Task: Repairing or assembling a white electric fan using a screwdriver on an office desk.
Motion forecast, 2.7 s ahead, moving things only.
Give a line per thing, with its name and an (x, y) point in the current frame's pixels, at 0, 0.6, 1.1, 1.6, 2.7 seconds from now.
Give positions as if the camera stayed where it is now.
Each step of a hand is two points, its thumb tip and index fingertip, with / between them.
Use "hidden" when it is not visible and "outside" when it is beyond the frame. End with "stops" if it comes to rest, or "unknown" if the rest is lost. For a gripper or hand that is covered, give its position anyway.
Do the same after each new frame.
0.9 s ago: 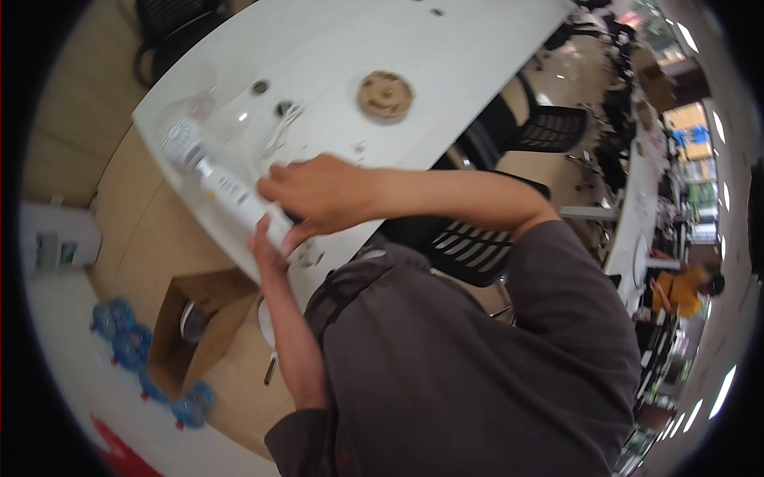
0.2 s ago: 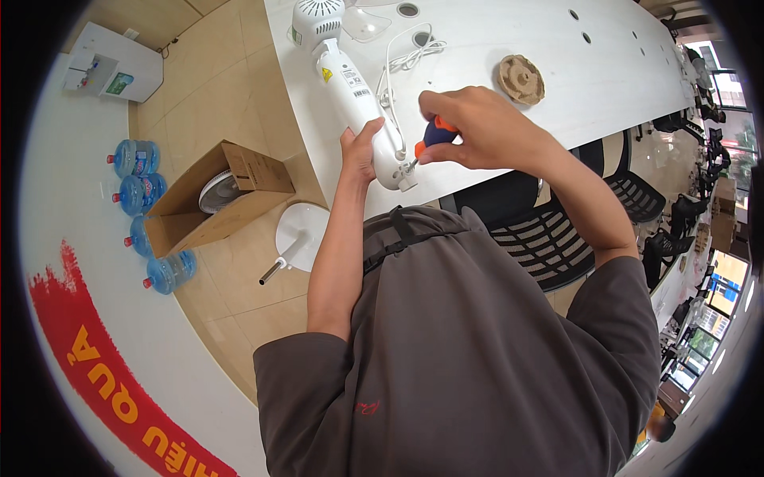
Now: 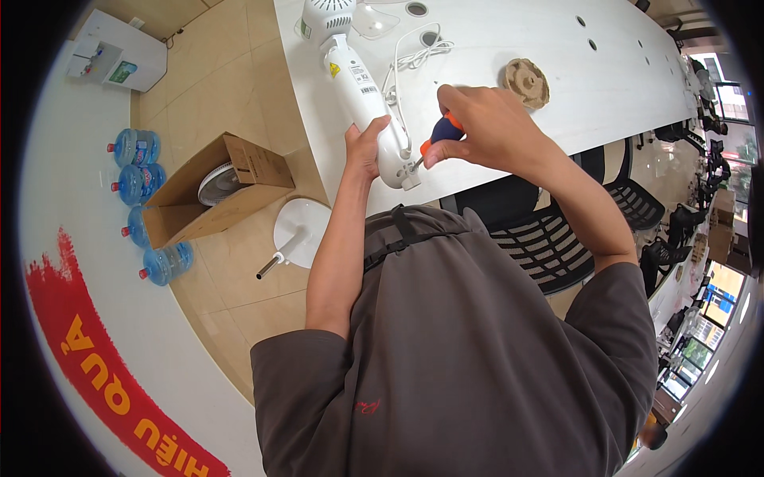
blue and orange screwdriver: (439, 136) (446, 137) (447, 139) (450, 147) (479, 130)
right hand: (432, 159)/(451, 114) (429, 157)/(457, 112) (439, 153)/(453, 117) (459, 158)/(470, 122) (486, 114)/(500, 122)

